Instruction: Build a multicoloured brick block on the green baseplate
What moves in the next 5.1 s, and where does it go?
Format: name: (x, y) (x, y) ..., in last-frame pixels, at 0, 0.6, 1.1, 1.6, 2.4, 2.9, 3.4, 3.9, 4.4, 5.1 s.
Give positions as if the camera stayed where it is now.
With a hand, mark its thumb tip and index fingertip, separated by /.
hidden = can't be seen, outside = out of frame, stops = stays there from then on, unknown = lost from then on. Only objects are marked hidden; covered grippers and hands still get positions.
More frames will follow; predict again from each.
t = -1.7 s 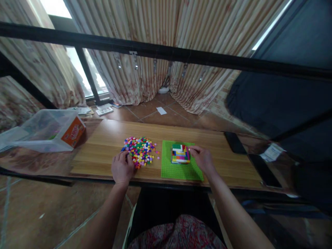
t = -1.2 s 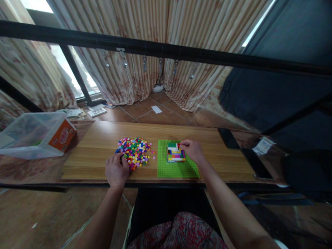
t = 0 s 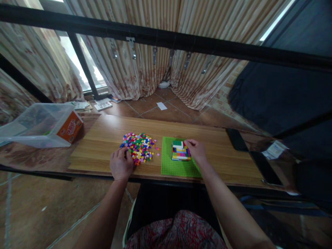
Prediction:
small red brick: hidden hidden hidden hidden hidden hidden (139, 153) (132, 155) (140, 146) (189, 145)
left hand: (128, 153)/(128, 148) (127, 152)/(128, 149) (124, 154)/(127, 149) (123, 154)/(125, 148) (124, 154)/(125, 148) (124, 154)/(126, 148) (130, 154)/(129, 149) (132, 156)/(133, 155) stops
right hand: (185, 141)/(183, 143) (192, 138)/(188, 139) (139, 156)/(136, 157) (137, 155)/(133, 156) (142, 151)/(139, 151) (137, 155)/(134, 156) (141, 154)/(139, 154) (134, 153)/(131, 154) (143, 149)/(138, 147) (190, 146)/(189, 146)

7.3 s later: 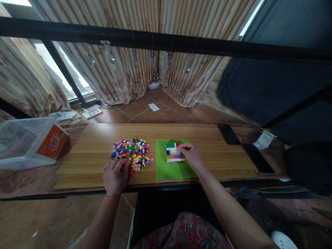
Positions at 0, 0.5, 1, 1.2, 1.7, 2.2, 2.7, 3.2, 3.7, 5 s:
left hand: (129, 163)/(128, 162) (123, 164)/(123, 160) (102, 168)/(103, 160) (104, 169)/(105, 160) (107, 170)/(108, 161) (109, 170)/(111, 161) (113, 170)/(114, 159) (113, 169)/(113, 159) (113, 168)/(115, 160) (114, 165)/(114, 159)
right hand: (177, 147)/(178, 148) (191, 145)/(189, 145) (126, 191)/(121, 194) (127, 182)/(122, 183) (121, 173)/(119, 172) (123, 168)/(118, 168) (123, 170)/(122, 169) (135, 162)/(132, 159) (141, 152)/(138, 152) (137, 151)/(132, 152)

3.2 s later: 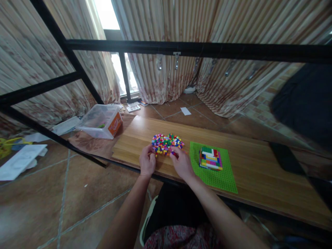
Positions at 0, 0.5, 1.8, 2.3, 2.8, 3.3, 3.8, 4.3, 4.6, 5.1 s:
small red brick: hidden hidden hidden hidden (170, 141) (212, 154) (222, 153) (218, 153) (219, 152) (218, 150)
left hand: (152, 154)/(153, 147) (152, 153)/(154, 147) (154, 151)/(154, 146) stops
right hand: (171, 154)/(169, 151) (178, 147)/(175, 146) (174, 144)/(170, 145) (173, 144)/(170, 141) (173, 143)/(168, 143) (214, 155)/(209, 153) (226, 154)/(222, 153) (220, 153)/(216, 152) (221, 153)/(215, 152) (220, 149)/(216, 147)

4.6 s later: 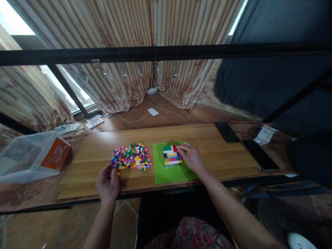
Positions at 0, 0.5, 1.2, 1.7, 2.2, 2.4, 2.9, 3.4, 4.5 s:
small red brick: hidden hidden hidden hidden hidden hidden (132, 162) (146, 156) (147, 155)
left hand: (115, 169)/(113, 166) (115, 169)/(114, 166) (115, 170)/(114, 166) (114, 171)/(115, 166) (110, 176)/(112, 167) (110, 177)/(110, 167) (110, 175)/(112, 167) (110, 174)/(112, 167) (111, 173)/(113, 167)
right hand: (179, 149)/(175, 149) (177, 145)/(176, 144) (177, 146)/(175, 146) (165, 154)/(163, 154) (124, 173)/(118, 175) (119, 173)/(116, 177) (128, 166)/(127, 166) (142, 159)/(143, 157) (144, 159)/(142, 159)

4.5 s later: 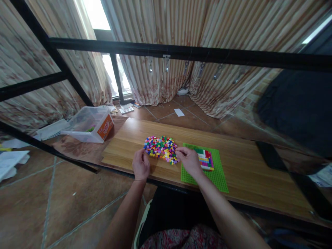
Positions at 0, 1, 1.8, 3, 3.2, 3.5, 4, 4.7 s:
small red brick: (176, 150) (210, 151) stops
left hand: (144, 155)/(146, 150) (146, 153)/(145, 149) (146, 154)/(147, 150) (148, 156)/(148, 151) (165, 176)/(165, 167) (181, 187)/(184, 175) (190, 175)/(190, 165) (187, 169)/(183, 157)
right hand: (176, 152)/(173, 151) (209, 150)/(209, 151) (209, 151)/(208, 151) (219, 162)/(215, 160) (214, 175)/(211, 167) (219, 175)/(216, 167) (220, 177)/(217, 168) (218, 174)/(216, 166)

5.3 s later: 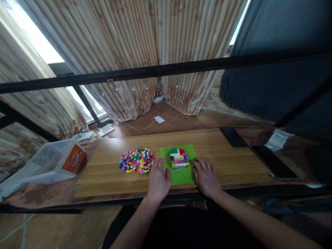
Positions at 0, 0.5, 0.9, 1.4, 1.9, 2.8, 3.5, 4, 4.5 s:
small red brick: hidden hidden hidden hidden (146, 148) (183, 147) stops
left hand: (167, 168)/(167, 158) (127, 146)/(125, 140) (123, 150)/(122, 147) (125, 150)/(125, 147) (133, 148)/(132, 146) (152, 148)/(152, 146) (152, 148)/(151, 146) (147, 147)/(145, 146) (145, 147)/(144, 146)
right hand: (196, 169)/(192, 162) (189, 151)/(187, 151) (144, 147)/(142, 149) (145, 151)/(145, 152) (148, 147)/(146, 150) (185, 148)/(181, 148) (183, 147)/(181, 147) stops

